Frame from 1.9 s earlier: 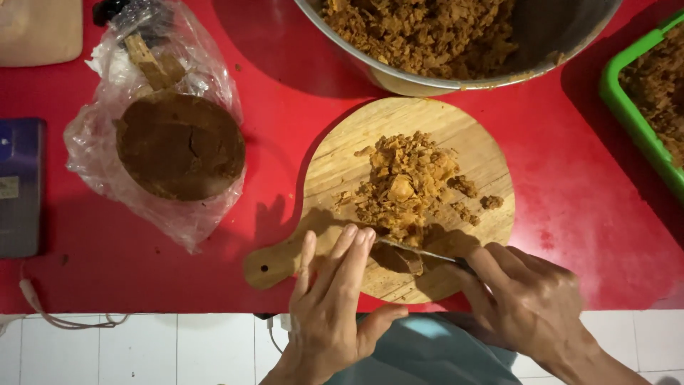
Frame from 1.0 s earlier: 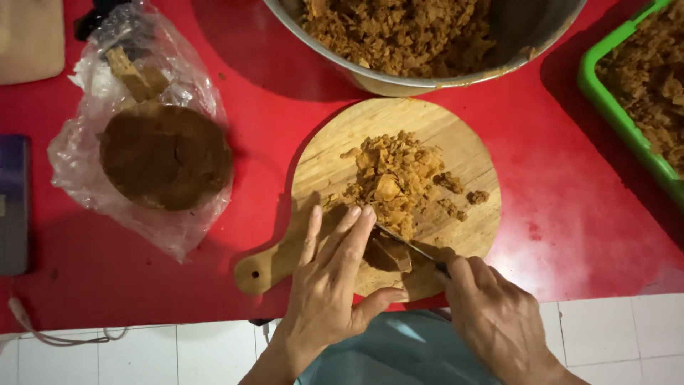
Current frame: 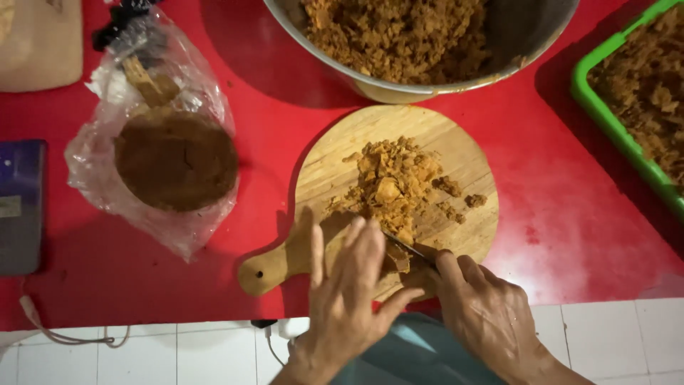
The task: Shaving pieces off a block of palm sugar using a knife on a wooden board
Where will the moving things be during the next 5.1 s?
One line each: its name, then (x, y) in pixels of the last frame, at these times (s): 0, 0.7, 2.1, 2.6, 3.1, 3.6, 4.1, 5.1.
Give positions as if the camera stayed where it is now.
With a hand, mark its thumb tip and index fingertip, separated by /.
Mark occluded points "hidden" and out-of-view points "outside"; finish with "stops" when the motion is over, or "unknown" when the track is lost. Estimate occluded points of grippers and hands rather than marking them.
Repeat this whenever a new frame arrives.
knife with dark handle: (417, 255) (422, 269) (490, 127) (499, 87) (530, 132) (591, 171) (633, 45) (482, 38)
small chunk of palm sugar: (393, 257) (368, 273) (384, 287) (397, 271) stops
left hand: (425, 288)/(374, 238) (373, 291)/(319, 247) (411, 309)/(396, 278) (413, 117)/(395, 48) (404, 94)/(393, 28) (405, 110)/(391, 28) (382, 106)/(353, 22) (419, 98)/(396, 22)
right hand: (428, 275)/(440, 260) (444, 290)/(449, 277) (510, 150)/(506, 174) (516, 107)/(500, 136) (542, 152)/(539, 189) (610, 207)/(597, 239) outside/(669, 50) (535, 73)/(528, 44)

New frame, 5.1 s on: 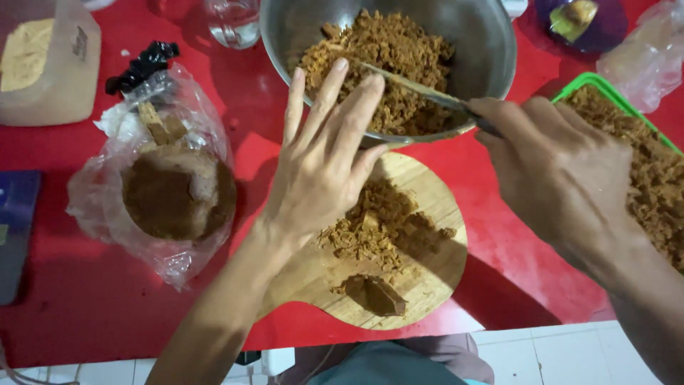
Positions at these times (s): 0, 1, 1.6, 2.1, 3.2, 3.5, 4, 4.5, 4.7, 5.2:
knife with dark handle: (440, 98) (430, 204) (434, 216) (434, 228) (527, 151) (472, 73) (426, 224) (403, 242) (401, 252) (378, 294)
small chunk of palm sugar: (376, 294) (376, 294) (376, 294) (376, 294) (376, 294) (376, 294) (376, 294) (376, 294) (387, 298) (358, 250)
heap of palm sugar shavings: (372, 219) (375, 219) (390, 225) (391, 231) (462, 151) (413, 91) (390, 111) stops
left hand: (394, 141)/(376, 83) (363, 256)/(351, 186) (377, 255)/(388, 189) (371, 247)/(391, 203) (431, 178)/(460, 136) (371, 105)/(399, 37) (377, 228)/(369, 192) (382, 336)/(376, 265) (383, 308)/(391, 273) (375, 274)/(346, 237)
right hand: (481, 125)/(474, 104) (462, 220)/(437, 200) (465, 242)/(450, 213) (458, 246)/(437, 220) (578, 164)/(530, 146) (522, 89)/(494, 68) (473, 257)/(453, 224) (463, 266)/(427, 240) (455, 279)/(430, 250) (425, 321)/(404, 293)

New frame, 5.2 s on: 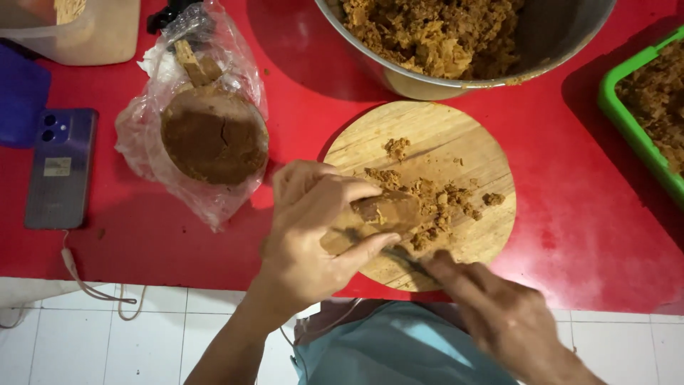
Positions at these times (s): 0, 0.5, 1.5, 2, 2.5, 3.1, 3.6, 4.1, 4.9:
knife with dark handle: (406, 259) (447, 210) (438, 245) (438, 240) (431, 242) (444, 223) (444, 238) (455, 245) (453, 251)
small chunk of palm sugar: (387, 211) (393, 237) (411, 236) (406, 238) (406, 238) (415, 238) stops
left hand: (404, 238)/(374, 194) (412, 253)/(401, 226) (426, 267)/(412, 207) (436, 273)/(408, 200) (424, 276)/(396, 183) (429, 259)/(418, 217) (430, 261)/(410, 203) (439, 276)/(417, 215) (444, 288)/(404, 219)
right hand: (455, 291)/(435, 261) (493, 247)/(477, 210) (519, 292)/(456, 245) (493, 276)/(460, 246) (473, 278)/(444, 245) (495, 259)/(471, 228) (501, 258)/(455, 237) (501, 268)/(476, 244) (490, 279)/(472, 249)

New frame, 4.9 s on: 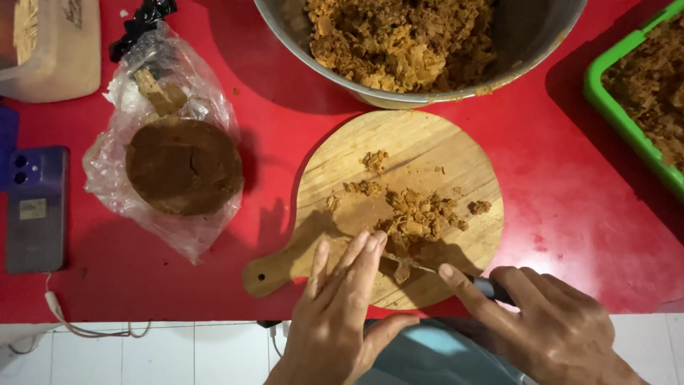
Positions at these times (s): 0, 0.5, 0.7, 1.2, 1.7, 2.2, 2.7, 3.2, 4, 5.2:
knife with dark handle: (433, 271) (431, 254) (429, 262) (425, 246) (423, 246) (429, 264) (429, 251) (425, 263) (424, 268) (420, 249)
left hand: (424, 313)/(373, 249) (422, 304)/(376, 236) (414, 313)/(366, 242) (416, 301)/(373, 223) (410, 290)/(367, 223) (419, 324)/(366, 251) (415, 309)/(374, 237) (413, 320)/(362, 250) (415, 318)/(364, 247) (411, 303)/(366, 231)
right hand: (473, 296)/(450, 269) (438, 320)/(444, 253) (466, 286)/(443, 262) (488, 270)/(439, 250) (479, 262)/(436, 248) (517, 326)/(446, 262) (483, 269)/(444, 254) (447, 306)/(439, 262) (485, 283)/(439, 272) (465, 265)/(435, 250)

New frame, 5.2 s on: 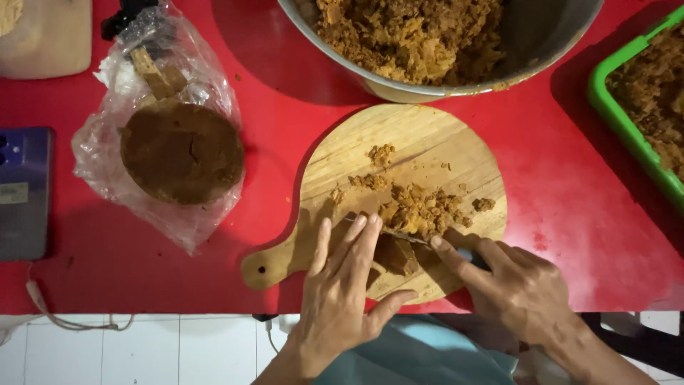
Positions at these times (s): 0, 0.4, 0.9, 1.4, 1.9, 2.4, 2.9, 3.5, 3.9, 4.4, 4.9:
knife with dark handle: (424, 242) (434, 263) (423, 242) (427, 254) (433, 265) (422, 242) (430, 262) (435, 258) (422, 245) (439, 267) (444, 266)
left hand: (417, 295)/(374, 221) (418, 321)/(373, 257) (410, 295)/(372, 226) (415, 301)/(384, 224) (419, 319)/(376, 255) (412, 291)/(370, 223) (420, 308)/(382, 237) (417, 315)/(382, 245) (411, 289)/(370, 227) (424, 331)/(377, 272) (420, 331)/(375, 276)
right hand: (468, 258)/(440, 243) (489, 275)/(454, 258) (484, 260)/(438, 243) (478, 279)/(439, 259) (489, 282)/(452, 266) (468, 258)/(437, 244) (475, 281)/(446, 264) (483, 278)/(453, 261) (464, 263)/(436, 245) (465, 299)/(459, 265) (498, 266)/(462, 264)

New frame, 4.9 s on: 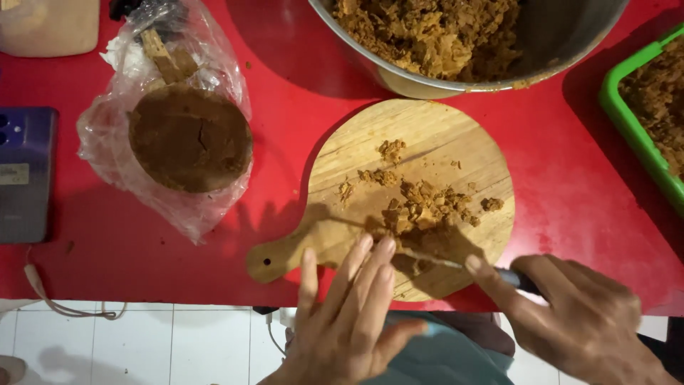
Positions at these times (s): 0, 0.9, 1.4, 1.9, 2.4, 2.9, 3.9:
knife with dark handle: (454, 265) (452, 274) (449, 269) (431, 242) (444, 267) (433, 254) (436, 262)
left hand: (433, 329)/(391, 273) (424, 327)/(388, 274) (423, 313)/(384, 260) (419, 288)/(379, 231) (421, 320)/(384, 264) (416, 298)/(373, 245) (428, 302)/(395, 236)
right hand: (508, 267)/(475, 264) (496, 291)/(472, 271) (496, 292)/(470, 267) (471, 262)/(446, 244) (482, 292)/(465, 264) (477, 262)/(447, 255) (440, 290)/(451, 263)

